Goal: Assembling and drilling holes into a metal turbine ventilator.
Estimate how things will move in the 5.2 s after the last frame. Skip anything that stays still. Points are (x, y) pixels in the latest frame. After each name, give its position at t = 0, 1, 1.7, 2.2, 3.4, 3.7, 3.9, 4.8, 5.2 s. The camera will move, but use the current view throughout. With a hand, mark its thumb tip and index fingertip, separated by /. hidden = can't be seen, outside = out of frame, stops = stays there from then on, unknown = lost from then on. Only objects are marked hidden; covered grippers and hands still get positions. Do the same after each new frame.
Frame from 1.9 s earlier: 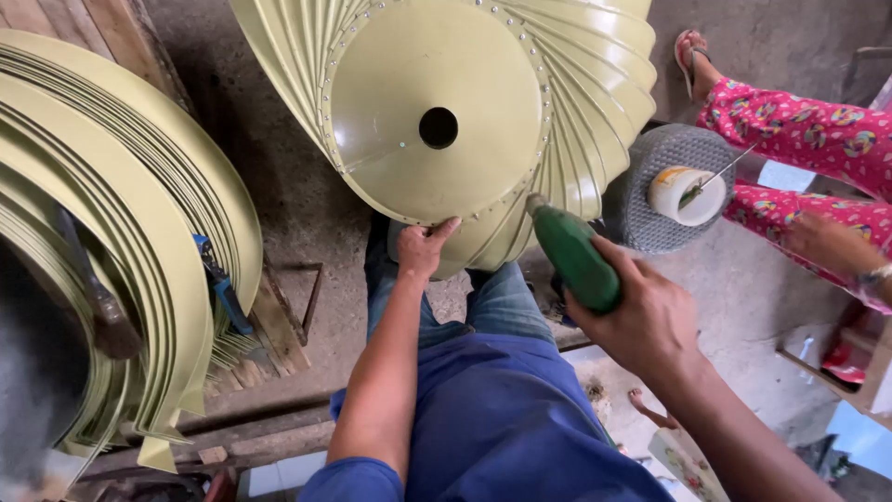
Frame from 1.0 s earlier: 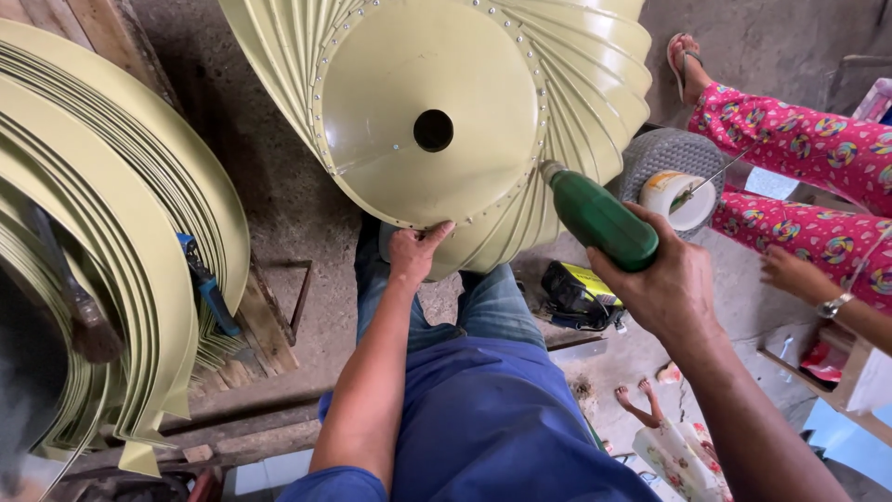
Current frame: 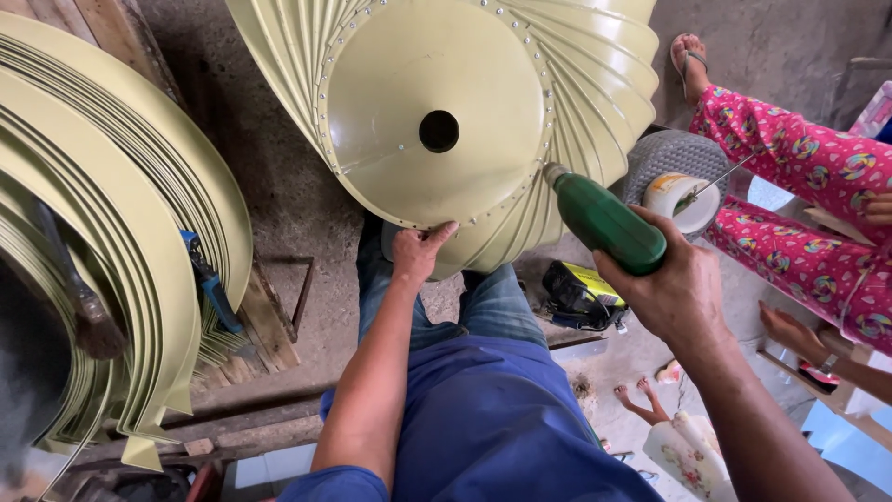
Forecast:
green electric drill: (606, 223) (606, 218) (584, 213) (595, 209) (620, 203) (636, 188) (633, 188) (615, 177) (615, 172)
left hand: (455, 226)/(447, 226) (455, 227)/(447, 227) (454, 224)/(447, 223) (442, 231)/(415, 227) (511, 175)/(538, 67) (514, 177)/(540, 67) (515, 178)/(541, 69) (513, 172)/(539, 64) (513, 169)/(540, 61)
right hand: (600, 258)/(636, 210) (599, 253)/(634, 205) (578, 248)/(605, 197) (590, 242)/(617, 190) (614, 243)/(644, 186) (628, 224)/(664, 175) (625, 227)/(658, 178) (610, 216)/(639, 159) (609, 212)/(639, 154)

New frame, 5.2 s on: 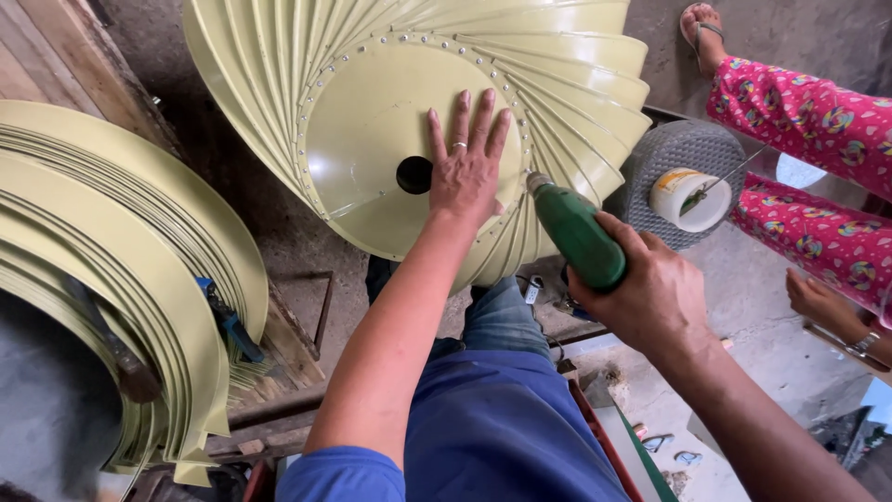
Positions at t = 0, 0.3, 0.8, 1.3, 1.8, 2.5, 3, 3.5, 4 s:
green electric drill: (576, 233) (570, 233) (567, 230) (615, 225) (607, 214) stops
right hand: (572, 274)/(599, 213) (566, 274)/(595, 213) (564, 273)/(590, 211) (607, 266)/(639, 211) (599, 254)/(632, 201) stops

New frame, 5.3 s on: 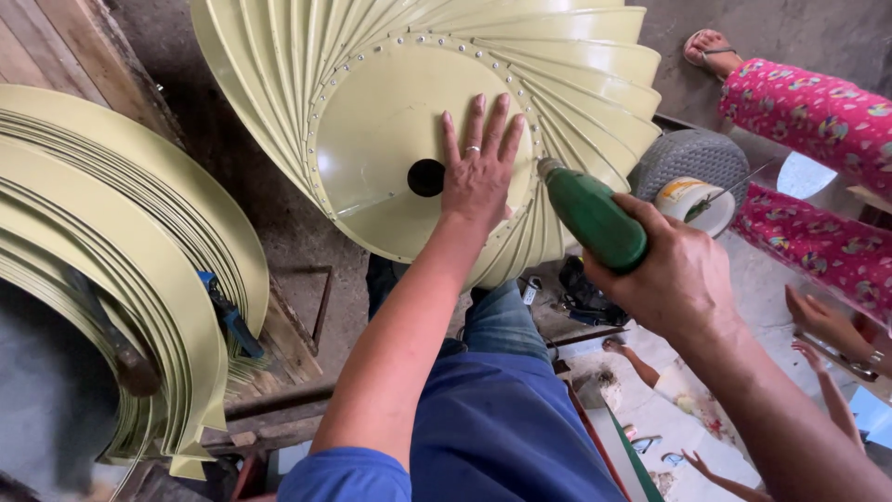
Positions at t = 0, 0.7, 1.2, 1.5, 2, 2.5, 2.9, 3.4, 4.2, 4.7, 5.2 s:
green electric drill: (592, 216) (598, 213) (599, 211) (614, 222) (628, 206) (625, 210) (624, 210) (626, 209) (625, 208) (607, 211) (605, 201)
right hand: (587, 256)/(616, 198) (592, 250)/(620, 194) (588, 248)/(627, 198) (605, 260)/(642, 208) (620, 241)/(659, 195) (617, 245)/(655, 200) (615, 246)/(654, 199) (616, 247)/(655, 200) (614, 245)/(652, 199) (596, 248)/(636, 196) (595, 239)/(634, 182)

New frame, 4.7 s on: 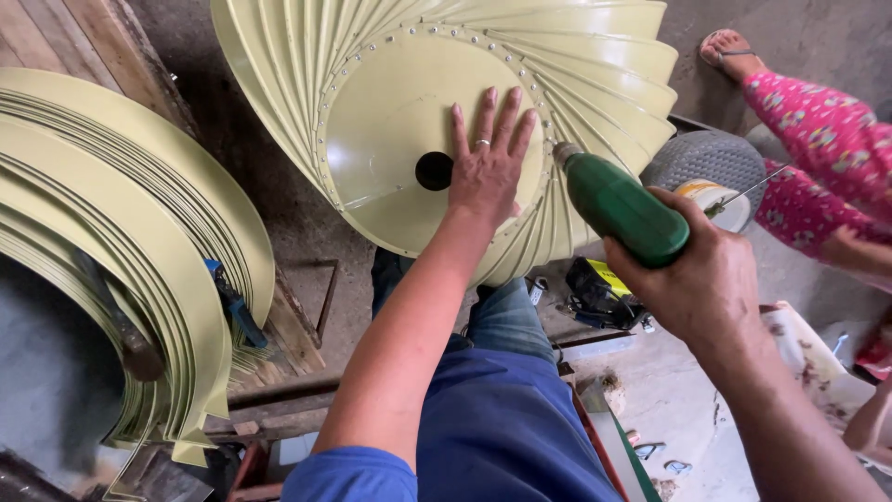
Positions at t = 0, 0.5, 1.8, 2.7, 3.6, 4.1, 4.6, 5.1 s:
green electric drill: (622, 208) (621, 198) (627, 207) (625, 205) (622, 203) (637, 249) (644, 383) (648, 439)
left hand: (512, 213)/(531, 111) (512, 211)/(533, 109) (512, 215)/(533, 112) (512, 210)/(532, 108) (507, 201)/(530, 104) (509, 207)/(521, 107) (666, 287)/(647, 286) (606, 316)/(612, 311)
right hand: (609, 246)/(652, 194) (609, 236)/(651, 180) (616, 247)/(661, 191) (615, 245)/(659, 189) (610, 243)/(653, 189) (623, 292)/(670, 244) (622, 417)/(683, 394) (630, 475)/(680, 442)

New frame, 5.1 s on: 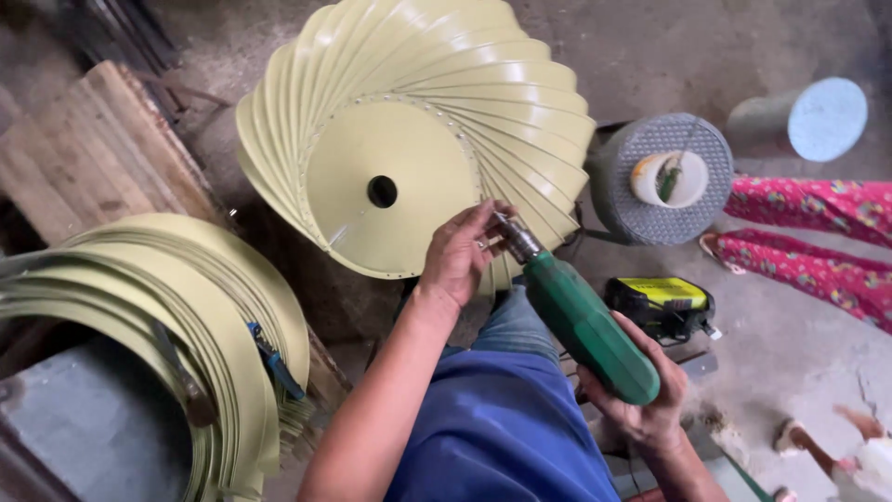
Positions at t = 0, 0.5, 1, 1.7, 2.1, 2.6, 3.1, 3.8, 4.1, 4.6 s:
green electric drill: (581, 319) (589, 315) (554, 316) (593, 314) (580, 316) (586, 320) (577, 325) (578, 333) (571, 332) (569, 340)
long flathead screwdriver: (675, 169) (675, 169) (665, 155) (629, 219) (687, 175) (714, 178) (659, 231) (653, 250) (651, 243) (715, 201)
left hand: (483, 206)/(500, 207) (566, 262)/(575, 257) (554, 252)/(566, 265) (590, 226)/(608, 265) (582, 229)/(601, 264) (586, 233)/(602, 270) (591, 259)/(589, 258) (587, 263)/(591, 270) (583, 255)/(585, 256) (580, 271)/(582, 272)
right hand: (584, 369)/(619, 314) (582, 364)/(627, 313) (655, 166)/(664, 162) (656, 239)/(646, 212) (707, 188)/(710, 186) (717, 213)/(716, 202) (691, 252)/(691, 233) (681, 276)/(687, 262) (681, 268)/(681, 257) (729, 214)/(734, 211)

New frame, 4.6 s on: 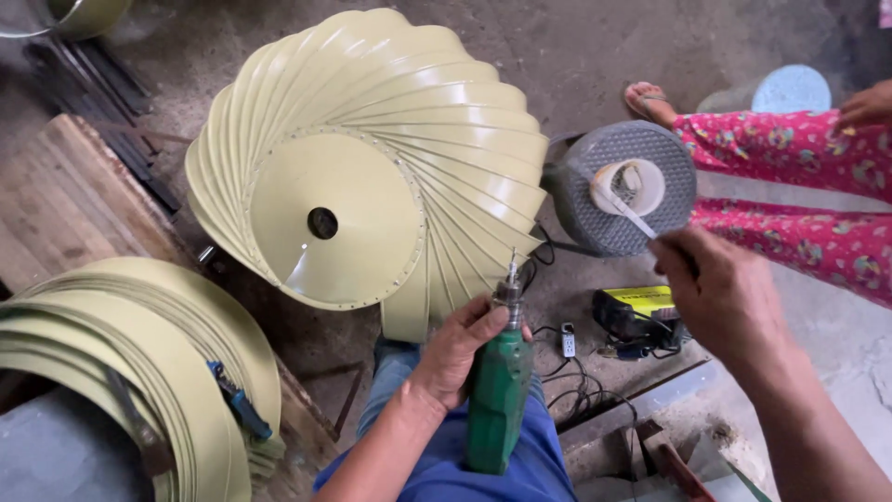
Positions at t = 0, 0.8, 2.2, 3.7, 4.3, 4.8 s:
green electric drill: (499, 388) (495, 386) (476, 349) (423, 165) (415, 167) (399, 148)
long flathead screwdriver: (644, 227) (584, 275) (606, 154) (238, 100) stops
left hand: (502, 314)/(514, 312) (505, 319)/(517, 315) (443, 273)/(475, 294) (413, 216)/(363, 150) stops
right hand: (659, 239)/(666, 235) (628, 309)/(629, 296) (599, 183)/(612, 171) (420, 195)/(444, 147) (413, 196)/(437, 146) (400, 170)/(419, 122)

